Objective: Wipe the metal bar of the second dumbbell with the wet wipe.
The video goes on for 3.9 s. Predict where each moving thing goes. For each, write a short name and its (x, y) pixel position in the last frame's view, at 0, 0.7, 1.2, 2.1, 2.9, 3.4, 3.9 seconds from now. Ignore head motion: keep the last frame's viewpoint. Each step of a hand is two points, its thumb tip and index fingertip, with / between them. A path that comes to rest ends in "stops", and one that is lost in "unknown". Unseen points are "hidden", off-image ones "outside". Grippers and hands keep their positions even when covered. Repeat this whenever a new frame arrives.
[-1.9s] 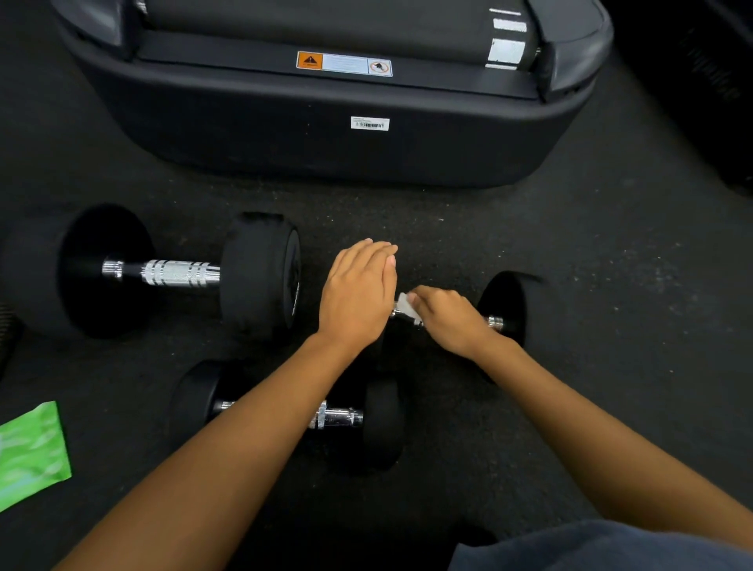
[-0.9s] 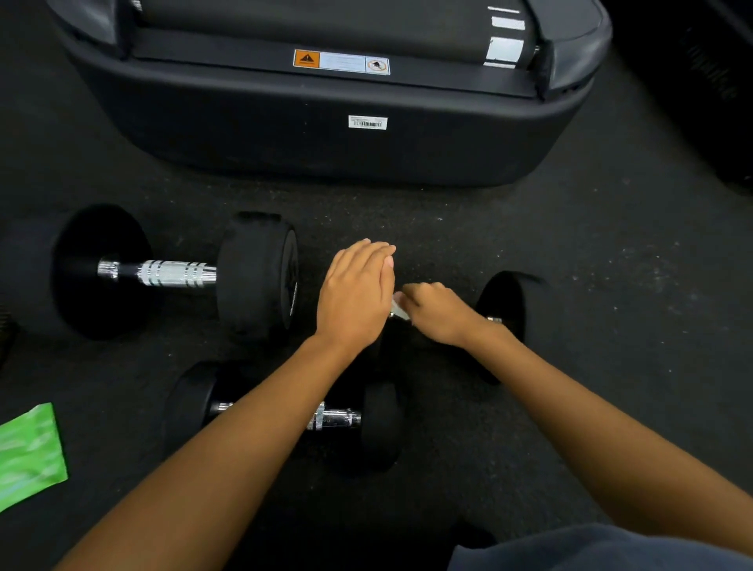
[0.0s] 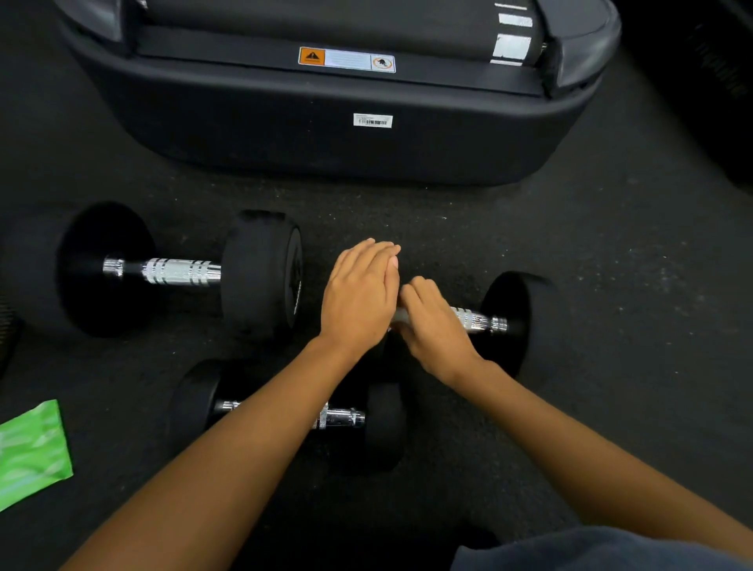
white wet wipe: (401, 316) (401, 318) (414, 314) (427, 312) (401, 313) (443, 317) (469, 321)
left hand: (390, 257)/(391, 247) (392, 255)/(391, 245) (392, 256)/(391, 245) (392, 258)/(391, 246) (392, 258)/(393, 247) (402, 261)/(405, 237) (466, 319)/(467, 289)
right hand: (398, 326)/(397, 309) (410, 326)/(402, 308) (416, 318)/(412, 290) (428, 306)/(415, 293) (401, 307)/(396, 297) (446, 320)/(445, 297) (532, 278)/(523, 267)

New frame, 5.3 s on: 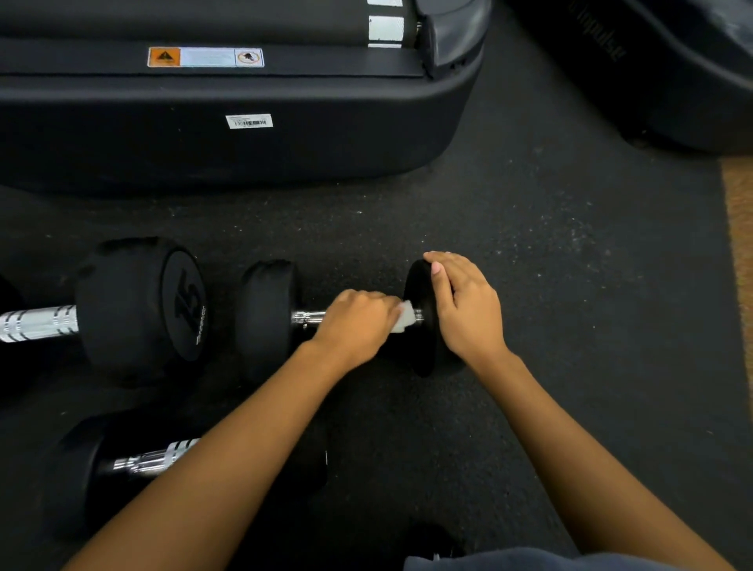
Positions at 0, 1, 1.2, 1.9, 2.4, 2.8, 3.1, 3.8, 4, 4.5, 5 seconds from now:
white wet wipe: (405, 316) (408, 319) (416, 320) (401, 309) (398, 307) (397, 309) (409, 316) (416, 310) (404, 306) (414, 321) (419, 322)
left hand: (400, 299)/(396, 296) (396, 330)/(403, 319) (400, 331)/(408, 318) (387, 289)/(378, 302) (385, 290)/(374, 304) (384, 291)/(373, 306) (402, 302)/(401, 296) (409, 305)/(402, 304) (395, 294)/(386, 302) (402, 338)/(406, 311) (400, 330)/(409, 315)

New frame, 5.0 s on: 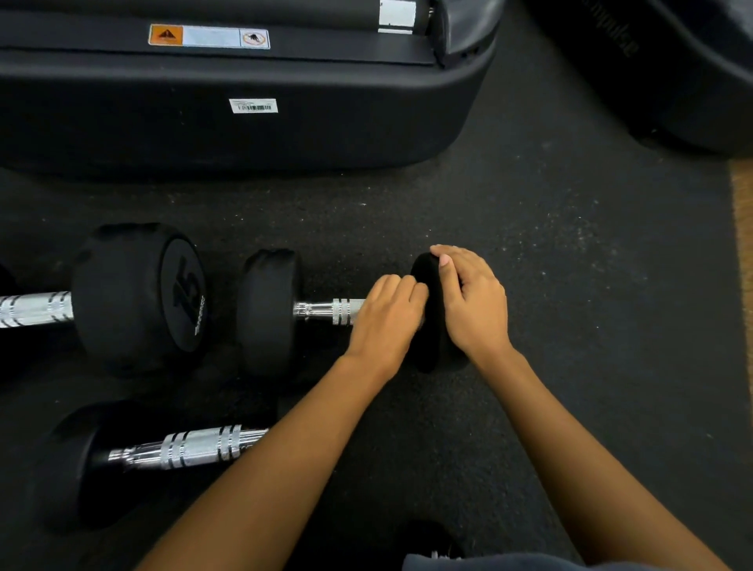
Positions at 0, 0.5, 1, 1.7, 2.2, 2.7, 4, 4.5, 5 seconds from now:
white wet wipe: (422, 318) (420, 318) (408, 310) (405, 307) (408, 306) (414, 309) (409, 311) (399, 308) (410, 317)
left hand: (403, 325)/(413, 310) (401, 325)/(411, 313) (405, 297)/(401, 287) (396, 289)/(390, 301) (401, 293)/(395, 302) (414, 301)/(411, 296) (405, 295)/(402, 287) (389, 293)/(389, 291) (408, 315)/(411, 291)

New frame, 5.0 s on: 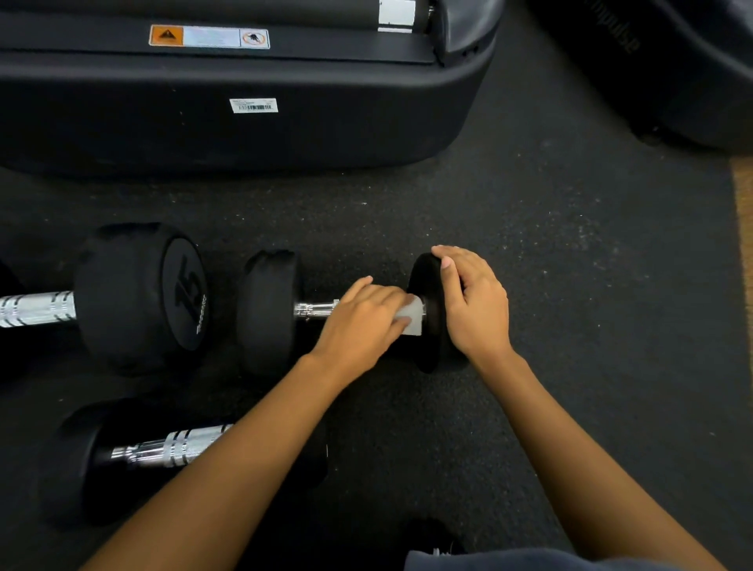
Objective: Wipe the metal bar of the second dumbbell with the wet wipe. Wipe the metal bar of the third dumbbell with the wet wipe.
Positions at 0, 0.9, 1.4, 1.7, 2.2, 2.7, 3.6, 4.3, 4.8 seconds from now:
white wet wipe: (411, 316) (405, 315) (392, 312) (336, 315) (100, 433) (143, 459) (144, 460) (153, 453) (150, 457)
left hand: (408, 313)/(411, 290) (398, 318)/(405, 292) (387, 309)/(400, 297) (327, 314)/(343, 291) (120, 447)/(79, 371) (70, 432)/(106, 402) (67, 426)/(98, 397) stops
right hand: (450, 259)/(434, 249) (449, 255)/(434, 247) (443, 258)/(435, 246) (355, 281)/(357, 325) (131, 435)/(130, 399) (170, 464)/(141, 448) (148, 472)/(147, 443) (141, 441)/(162, 418) (133, 452)/(146, 423)

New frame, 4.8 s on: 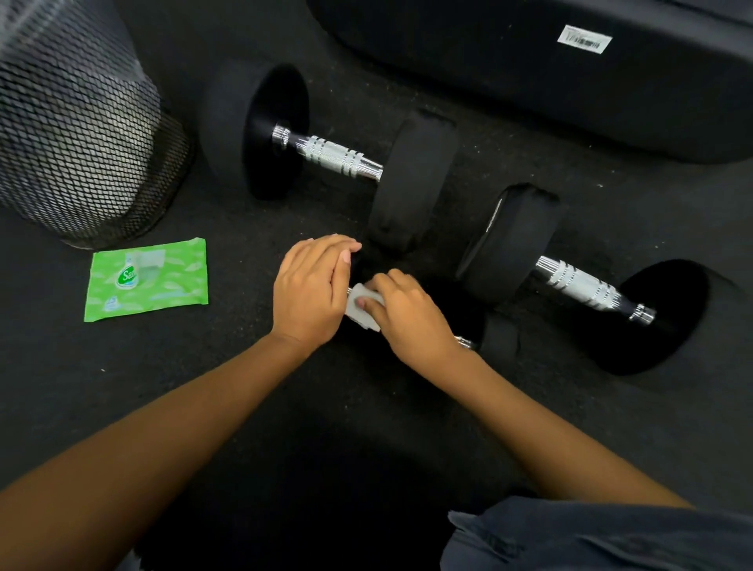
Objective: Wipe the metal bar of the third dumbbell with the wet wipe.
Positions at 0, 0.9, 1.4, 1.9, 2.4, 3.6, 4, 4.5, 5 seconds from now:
white wet wipe: (364, 306) (377, 308) (383, 313) (372, 311) (361, 306) (361, 300) (364, 305) (359, 298) (374, 312)
right hand: (359, 295)/(368, 280) (373, 292)/(376, 290) (378, 295)/(382, 288) (362, 298)/(373, 283) (361, 301)/(364, 285) (358, 286)/(358, 277) (351, 293)/(360, 276) (356, 289)/(360, 293) (370, 310)/(375, 286)

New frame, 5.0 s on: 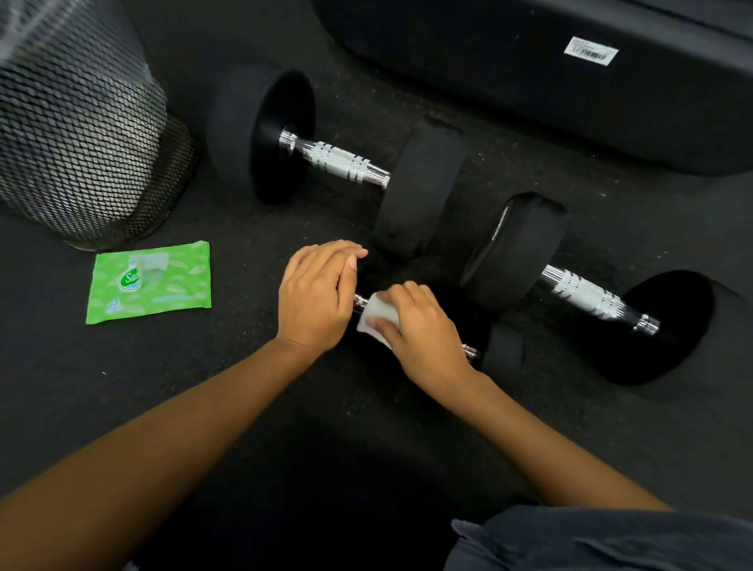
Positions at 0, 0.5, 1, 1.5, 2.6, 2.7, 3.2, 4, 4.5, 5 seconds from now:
white wet wipe: (378, 319) (380, 318) (379, 317) (379, 315) (368, 307) (365, 306) (364, 311) (369, 306) (377, 316) (380, 316)
right hand: (374, 317)/(379, 293) (378, 321)/(381, 295) (377, 311)/(379, 292) (380, 305)/(380, 292) (356, 302)/(367, 286) (357, 310)/(365, 288) (370, 324)/(374, 311) (356, 293)/(360, 288) (372, 318)/(378, 294) (393, 348)/(384, 313)

